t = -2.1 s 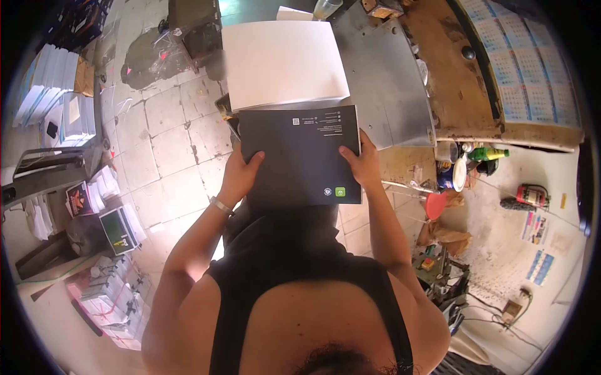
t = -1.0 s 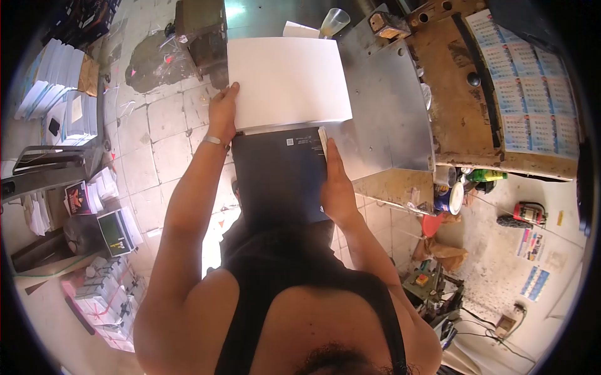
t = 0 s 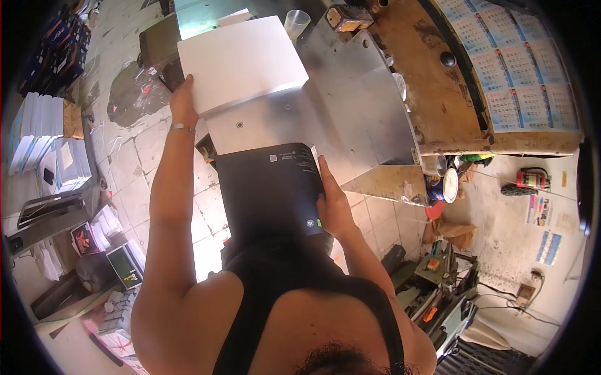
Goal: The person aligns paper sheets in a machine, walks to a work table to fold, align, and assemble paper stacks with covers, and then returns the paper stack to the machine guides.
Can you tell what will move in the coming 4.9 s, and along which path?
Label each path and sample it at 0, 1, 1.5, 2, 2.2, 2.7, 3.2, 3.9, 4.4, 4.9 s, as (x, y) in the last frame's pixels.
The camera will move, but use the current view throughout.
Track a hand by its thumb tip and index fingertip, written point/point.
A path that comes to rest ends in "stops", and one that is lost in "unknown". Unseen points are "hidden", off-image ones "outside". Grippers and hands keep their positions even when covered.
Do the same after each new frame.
stack of dark printed cover sheets with white backs: (269, 191) (265, 182) (263, 172) (261, 168) (262, 167) (263, 165) (263, 164) (264, 168) (270, 166) (283, 141)
left hand: (191, 75)/(195, 79) (206, 198)/(226, 178) (273, 165)/(260, 131) (256, 167)/(247, 136) (253, 167)/(244, 137) (245, 167)/(237, 138) (242, 167)/(234, 139) (229, 152)/(214, 126) (221, 146)/(216, 129) (208, 152)/(203, 120)
right hand: (325, 196)/(325, 158) (315, 176)/(318, 131) (276, 175)/(280, 132) (269, 171)/(275, 135) (273, 170)/(280, 134) (284, 165)/(293, 130) (287, 164)/(297, 128) (304, 155)/(316, 129) (319, 142)/(324, 145) (353, 171)/(352, 158)

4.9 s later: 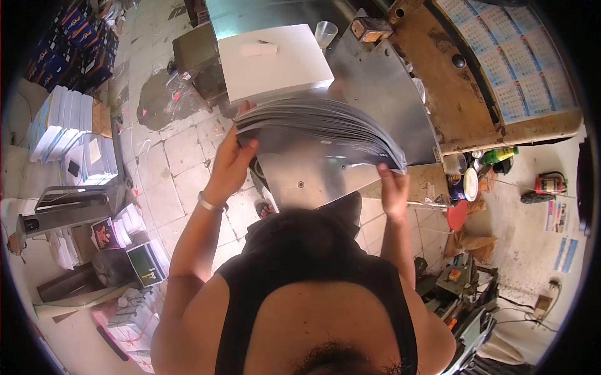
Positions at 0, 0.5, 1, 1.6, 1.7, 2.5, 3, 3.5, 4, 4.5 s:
stack of dark printed cover sheets with white backs: (319, 133) (322, 131) (313, 148) (313, 150) (320, 140) (319, 133) (321, 134) (319, 143) (323, 130) (321, 142)
left hand: (252, 138)/(248, 111) (245, 137)/(240, 138) (249, 150)/(254, 140) (253, 149)/(261, 150) (250, 146)/(258, 141) (265, 133)/(260, 111) (263, 129)/(258, 109) (253, 135)/(249, 117) (254, 128)/(250, 115) (256, 128)/(231, 96)
right hand: (381, 163)/(379, 153) (379, 158)/(377, 161) (380, 164)/(373, 155) (365, 168)/(358, 162) (372, 167)/(367, 158) (360, 157)/(370, 143) (357, 156)/(368, 143) (362, 162)/(381, 144) (363, 156)/(372, 149) (375, 157)/(404, 132)

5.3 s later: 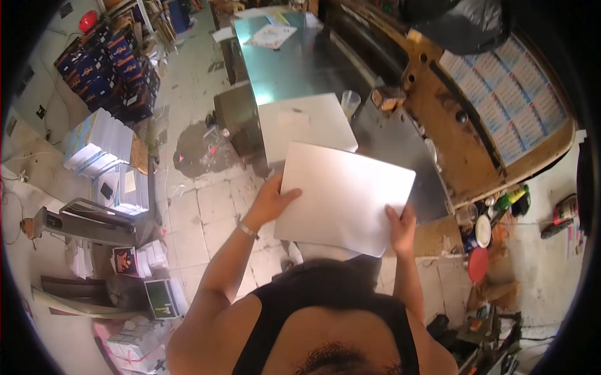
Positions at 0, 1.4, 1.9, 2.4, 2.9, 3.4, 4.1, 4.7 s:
stack of dark printed cover sheets with white backs: (343, 197) (352, 207) (352, 193) (350, 197) (350, 196) (351, 190) (352, 207) (349, 206)
left hand: (299, 190)/(297, 172) (295, 184)/(305, 169) (311, 188)/(310, 179) (305, 186)/(302, 176) (296, 191)/(297, 187) (294, 190)/(295, 181) (315, 209)/(309, 206) (313, 207)/(309, 209)
right hand: (388, 209)/(392, 198) (414, 220)/(412, 202) (383, 214)/(388, 207) (380, 222)/(391, 210) (384, 219)/(391, 213) (385, 219)/(390, 214) (392, 217)/(397, 210) (394, 216)/(401, 209)

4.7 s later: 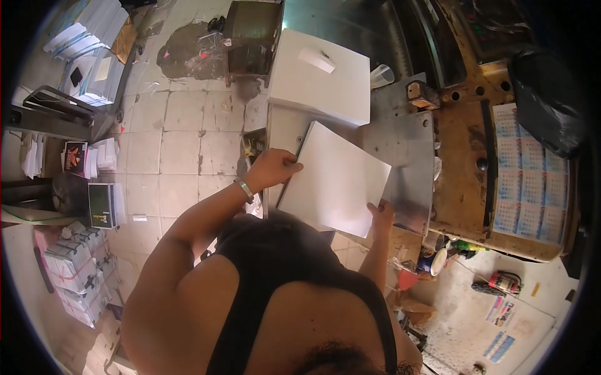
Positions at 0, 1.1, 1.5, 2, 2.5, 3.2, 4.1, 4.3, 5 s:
stack of dark printed cover sheets with white backs: (335, 179) (339, 183) (343, 185) (344, 190) (345, 188) (350, 183) (352, 194) (352, 198) (350, 192)
left hand: (300, 166)/(293, 164) (290, 171)/(291, 150) (309, 191)/(322, 175) (307, 196)/(323, 166) (306, 195)/(322, 166) (305, 189)/(317, 159) (309, 167)/(315, 148) (311, 170)/(318, 154) (301, 171)/(300, 157)
right hand: (369, 206)/(377, 202) (383, 200)/(393, 196) (370, 235)/(361, 231) (370, 234)/(360, 226) (374, 231)/(367, 223) (375, 192)/(376, 182) (367, 219)/(380, 211) (365, 218)/(378, 210) (370, 198)/(377, 177)

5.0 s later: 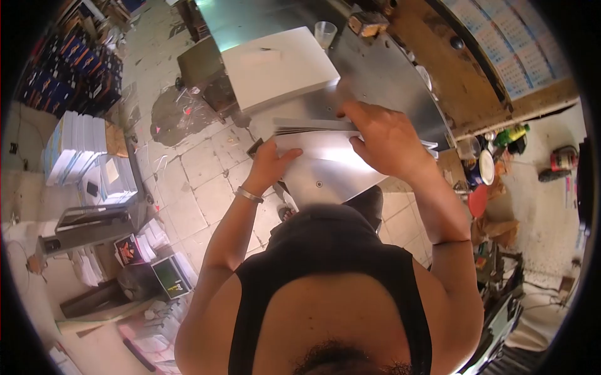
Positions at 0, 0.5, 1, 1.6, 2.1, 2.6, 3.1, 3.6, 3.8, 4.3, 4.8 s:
stack of dark printed cover sheets with white backs: (340, 143) (345, 143) (322, 148) (362, 139) (340, 151) (316, 147) (324, 138) (345, 137) (340, 137) (329, 152) (328, 149)
left hand: (298, 153)/(293, 142) (296, 157)/(289, 137) (292, 157)/(258, 126) (348, 130)/(338, 122) (322, 146)/(318, 133) (253, 137)/(255, 120) (263, 127)/(256, 103) (313, 134)/(310, 121) (319, 124)/(316, 109) (314, 193)/(311, 186) (314, 190)/(310, 181)
right hand: (359, 138)/(349, 115) (381, 149)/(380, 121) (372, 144)/(376, 131) (410, 163)/(414, 152) (373, 167)/(380, 161) (362, 166)/(378, 147) (371, 161)/(374, 154) (377, 144)/(398, 111) (363, 133)/(368, 121) (346, 199)/(350, 194) (344, 194)/(349, 190)

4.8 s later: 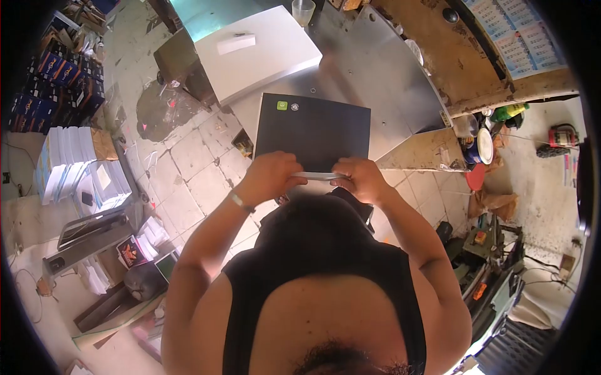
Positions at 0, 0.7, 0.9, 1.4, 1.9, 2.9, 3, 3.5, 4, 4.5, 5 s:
stack of dark printed cover sheets with white backs: (313, 136) (294, 148) (305, 147) (297, 167) (320, 142) (332, 146) (330, 154) (331, 161) (366, 115) (346, 105) (340, 102)
left hand: (302, 180)/(297, 170) (286, 183)/(283, 175) (291, 189)/(291, 178) (296, 188)/(294, 176) (293, 165)/(285, 146) (327, 138)/(319, 105) (320, 134)/(309, 102) (308, 127)/(309, 97) (271, 99)/(268, 66) (283, 102)/(289, 90) (284, 106)/(284, 96)
right hand: (334, 181)/(339, 176) (310, 171)/(305, 142) (325, 115)/(319, 96) (309, 159)/(308, 124) (336, 120)/(334, 102) (335, 140)/(356, 113) (335, 139)/(358, 112) (353, 139)/(356, 129) (416, 141)/(412, 130) (388, 136)/(395, 124) (381, 134)/(394, 123)

